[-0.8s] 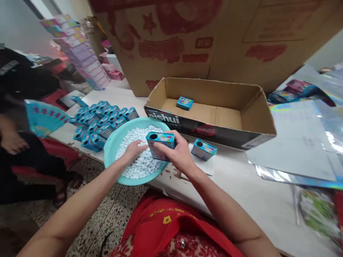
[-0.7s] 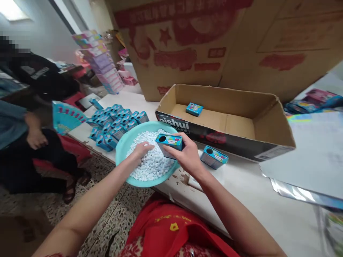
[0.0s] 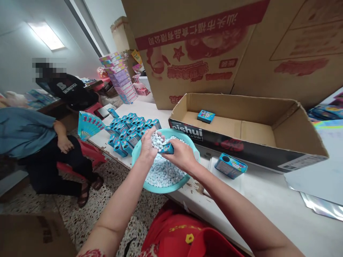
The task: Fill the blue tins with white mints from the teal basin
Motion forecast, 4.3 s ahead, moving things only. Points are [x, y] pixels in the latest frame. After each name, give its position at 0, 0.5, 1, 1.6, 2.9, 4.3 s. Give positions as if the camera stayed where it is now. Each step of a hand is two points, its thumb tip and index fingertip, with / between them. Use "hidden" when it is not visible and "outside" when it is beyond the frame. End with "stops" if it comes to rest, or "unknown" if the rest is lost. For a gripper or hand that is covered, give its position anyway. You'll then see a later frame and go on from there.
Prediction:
blue mint tin: [167, 148] [168, 146] [169, 147] [170, 145] [183, 141] [171, 143]
left hand: [157, 126]/[154, 131] [157, 124]/[154, 131] [162, 120]/[159, 129] [162, 121]/[161, 128] [176, 144]/[171, 143] [159, 122]/[156, 127]
right hand: [163, 154]/[167, 148] [163, 152]/[168, 147] [165, 152]/[169, 144] [166, 150]/[169, 144] [180, 143]/[184, 136] [166, 150]/[169, 141]

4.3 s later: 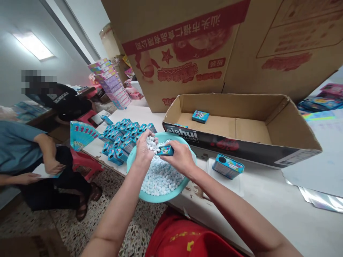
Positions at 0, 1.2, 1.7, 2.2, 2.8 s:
blue mint tin: [165, 150] [165, 152] [167, 155] [180, 167] [301, 215]
left hand: [151, 129]/[149, 135] [158, 128]/[153, 134] [165, 133]/[161, 138] [164, 149]/[161, 149] [169, 166]/[169, 165]
right hand: [161, 157]/[164, 148] [163, 157]/[164, 149] [163, 159]/[165, 153] [176, 173]/[179, 160] [296, 210]/[315, 208]

